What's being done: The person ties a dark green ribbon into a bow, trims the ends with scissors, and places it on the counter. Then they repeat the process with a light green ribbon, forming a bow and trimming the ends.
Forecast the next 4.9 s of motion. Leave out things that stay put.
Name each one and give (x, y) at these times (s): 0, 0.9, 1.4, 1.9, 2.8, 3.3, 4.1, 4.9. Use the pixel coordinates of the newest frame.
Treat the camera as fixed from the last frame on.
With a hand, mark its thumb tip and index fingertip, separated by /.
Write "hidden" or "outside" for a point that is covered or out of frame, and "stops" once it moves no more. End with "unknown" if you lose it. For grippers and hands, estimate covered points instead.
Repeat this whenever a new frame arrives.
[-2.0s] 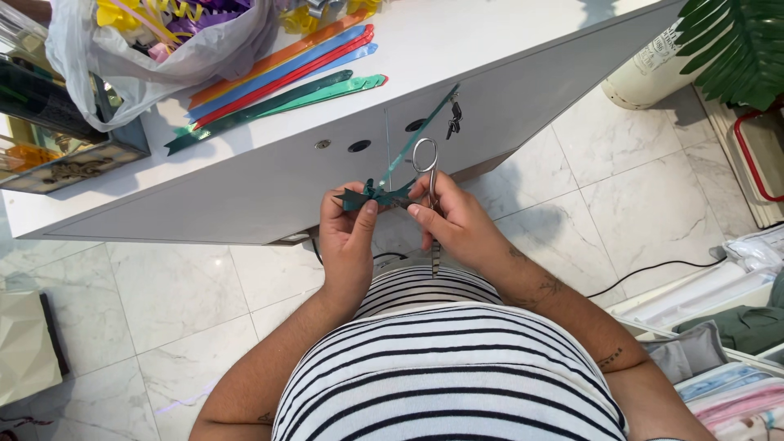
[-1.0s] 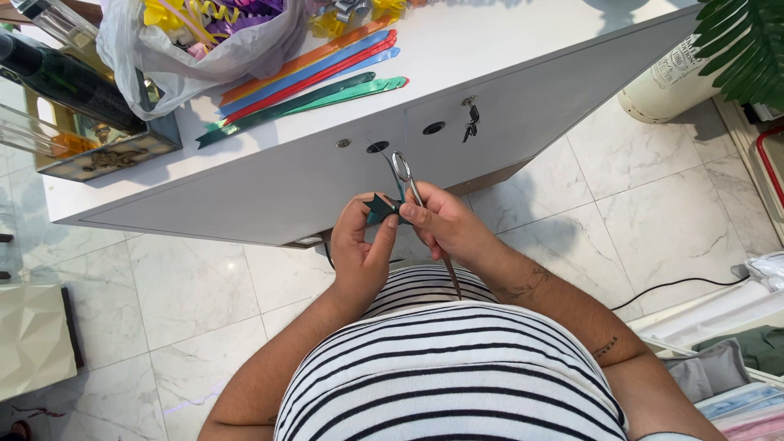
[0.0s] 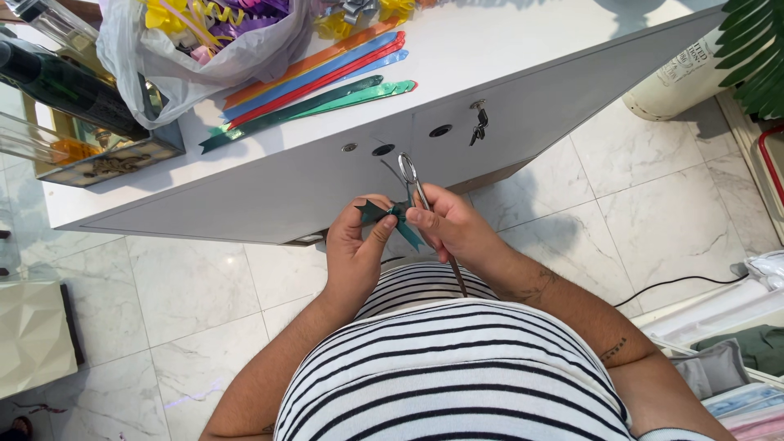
silver metal scissors: (431, 218) (459, 214) (471, 217) (497, 202) (524, 116) (496, 45) (492, 45) (501, 40)
dark green ribbon bow: (390, 213) (353, 201) (334, 211) (328, 215) (390, 115) outside outside outside
left hand: (392, 215)/(392, 215) (353, 201)/(353, 197) (333, 211)/(334, 207) (329, 215)/(326, 211) (372, 128)/(393, 122) outside outside (321, 136)/(319, 110)
right hand: (408, 206)/(415, 220) (457, 179)/(444, 209) (477, 181)/(459, 217) (527, 163)/(491, 196) (502, 100)/(505, 112) (470, 43)/(467, 25) (467, 47)/(466, 35) (388, 92)/(393, 91)

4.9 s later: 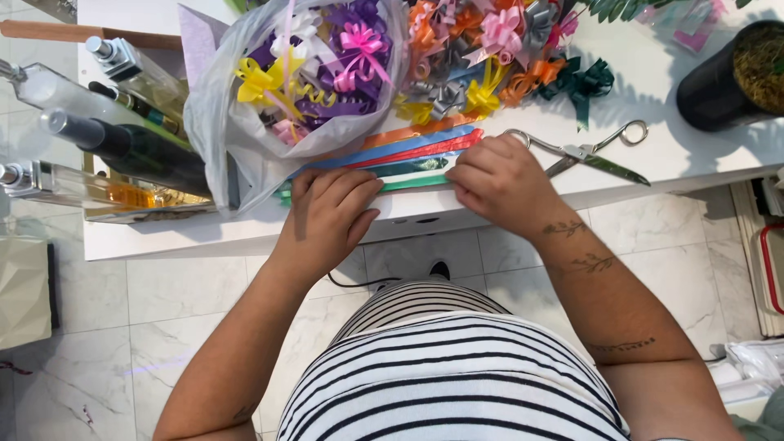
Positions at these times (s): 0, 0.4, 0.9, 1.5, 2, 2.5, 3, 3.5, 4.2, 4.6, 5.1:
light green ribbon: (404, 184) (387, 190) (386, 263) (397, 289) (402, 292) (416, 288) (408, 285) (417, 297) (420, 288) (425, 283) (428, 303)
left hand: (376, 208)/(380, 186) (351, 199)/(357, 194) (396, 277)/(380, 270) (390, 289)/(390, 291) (409, 293)/(377, 296) (413, 306)/(402, 300) (414, 299)/(405, 294) (409, 292)/(410, 287) (417, 283)/(419, 279) (425, 283)/(429, 274) (434, 290)/(431, 286)
right hand: (451, 177)/(456, 177) (479, 185)/(481, 184) (488, 259)/(493, 228) (403, 295)/(400, 282) (408, 303)/(399, 292) (438, 278)/(434, 272) (415, 299)/(417, 287) (420, 291)/(418, 290) (430, 286)/(426, 284) (433, 285)/(429, 284) (438, 288)/(434, 287)

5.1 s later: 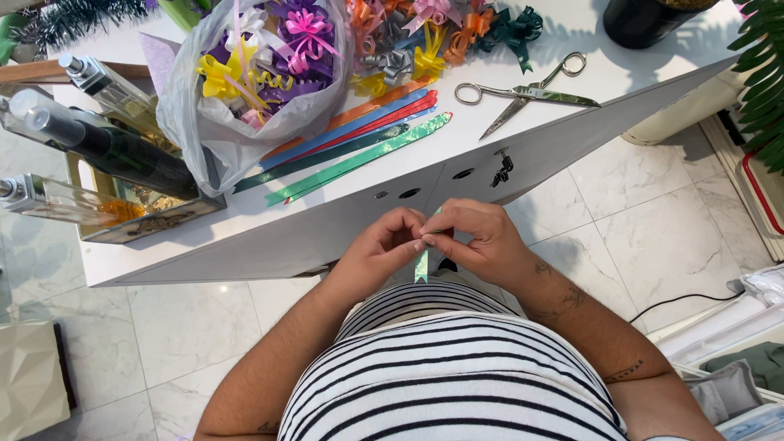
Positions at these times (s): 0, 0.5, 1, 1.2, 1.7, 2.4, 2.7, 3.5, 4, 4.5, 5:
light green ribbon: (421, 255) (416, 255) (409, 248) (408, 249) (401, 260) (395, 268) (394, 263) (410, 252) (451, 230) (482, 217) (485, 184)
left hand: (425, 243)/(421, 240) (419, 239)/(423, 238) (412, 239)/(414, 236) (409, 243)/(412, 239) (402, 249)/(403, 251) (400, 255)/(396, 262) (397, 266)/(397, 261) (412, 262)/(412, 242) (453, 224)/(449, 219) (481, 223)/(479, 219) (478, 187)/(480, 184)
right hand: (425, 234)/(422, 235) (425, 227)/(420, 227) (425, 219)/(423, 220) (431, 207)/(427, 209) (452, 171)/(446, 173) (511, 112)/(515, 120) (514, 143)/(525, 138) (425, 253)/(425, 248) (462, 223)/(458, 221) (513, 199)/(515, 197) (506, 190)/(504, 184)

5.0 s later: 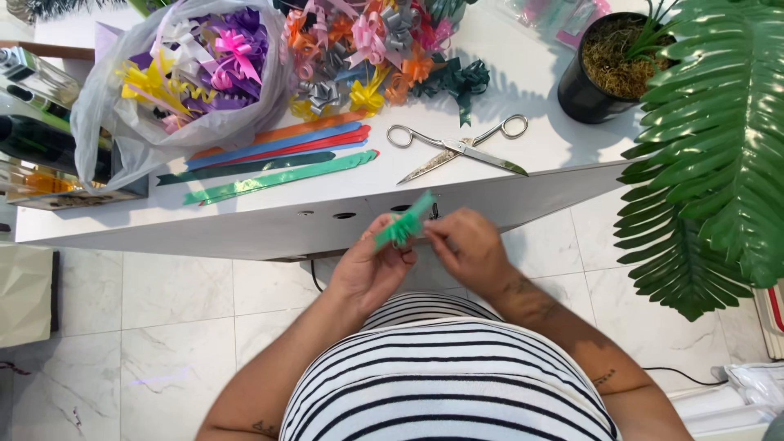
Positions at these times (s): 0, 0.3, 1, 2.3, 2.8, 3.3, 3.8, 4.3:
light green ribbon: (404, 225) (411, 218) (410, 242) (402, 274) (392, 271) (381, 274) (377, 272) hidden
left hand: (395, 227)/(399, 224) (400, 221)/(400, 216) (404, 237)/(403, 236) (400, 274)/(403, 264) (390, 266)/(391, 253) (383, 264)/(387, 254) (381, 266)/(396, 260) (383, 261)/(397, 257)
right hand: (425, 235)/(425, 229) (392, 263)/(391, 254) (414, 235)/(416, 235) (410, 267)/(410, 266) (398, 258)/(402, 266) (388, 255)/(386, 255) (420, 253)/(422, 260) (404, 257)/(392, 234)

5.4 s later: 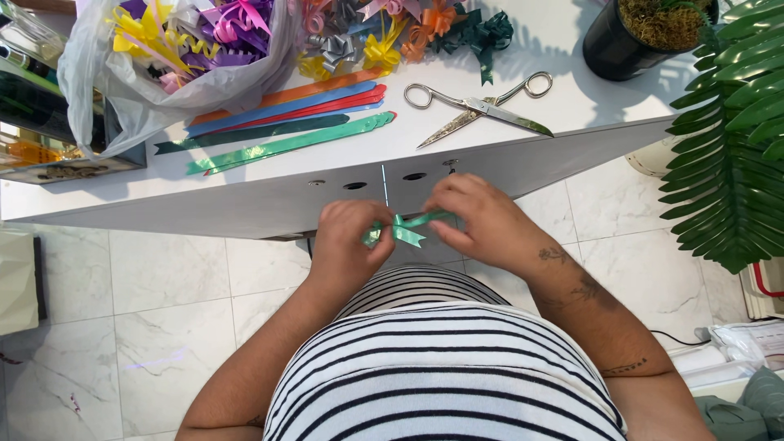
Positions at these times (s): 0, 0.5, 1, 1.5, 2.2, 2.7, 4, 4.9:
light green ribbon: (399, 228) (388, 238) (403, 237) (418, 239) (416, 231) (423, 232) (410, 220) (393, 229)
left hand: (387, 228)/(391, 224) (391, 229)/(393, 228) (393, 230)/(396, 235) (416, 239)/(415, 234) (413, 229)/(414, 224) (414, 222)/(418, 225) (407, 245)/(406, 251) (381, 248)/(381, 248)
right hand: (433, 221)/(428, 211) (405, 231)/(410, 235) (415, 226)/(427, 240) (436, 228)/(445, 241) (485, 216)/(497, 196) (446, 212)/(435, 192) (426, 209)/(428, 218) (421, 203)/(417, 210)

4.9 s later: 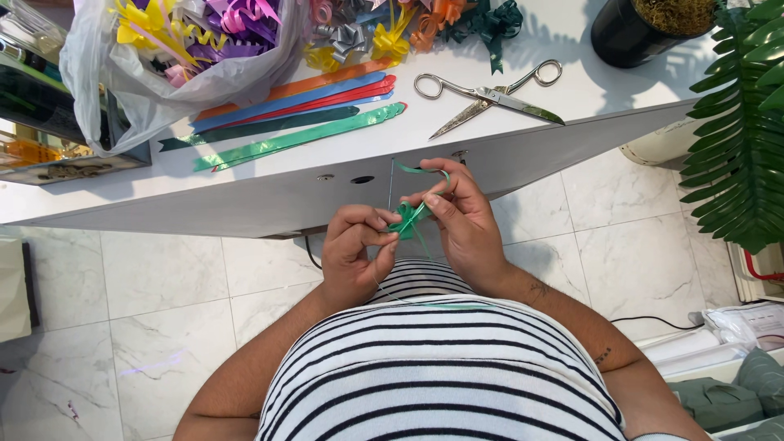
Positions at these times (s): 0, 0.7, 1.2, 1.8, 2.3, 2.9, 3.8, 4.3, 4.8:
silver metal scissors: (490, 96) (490, 96) (490, 96) (490, 96) (490, 96) (492, 107) (455, 183) (447, 196) (427, 200)
light green ribbon: (405, 220) (390, 199) (355, 210) (338, 219) (336, 212) (344, 209) (356, 188) (365, 192) (383, 203)
left hand: (394, 241)/(394, 241) (336, 239)/(349, 221) (362, 227)/(356, 205) (339, 224)/(342, 221) (337, 218)/(331, 221) (348, 212)/(344, 209) (356, 186)/(347, 184) (366, 191)/(355, 188) (389, 206)/(373, 202)
right hand: (434, 194)/(430, 201) (413, 186)/(412, 181) (371, 204)/(369, 197) (435, 203)/(434, 204) (525, 120)/(517, 109) (505, 117)/(502, 101) (456, 199)/(453, 196) (437, 203)/(433, 200) (400, 209)/(413, 205)

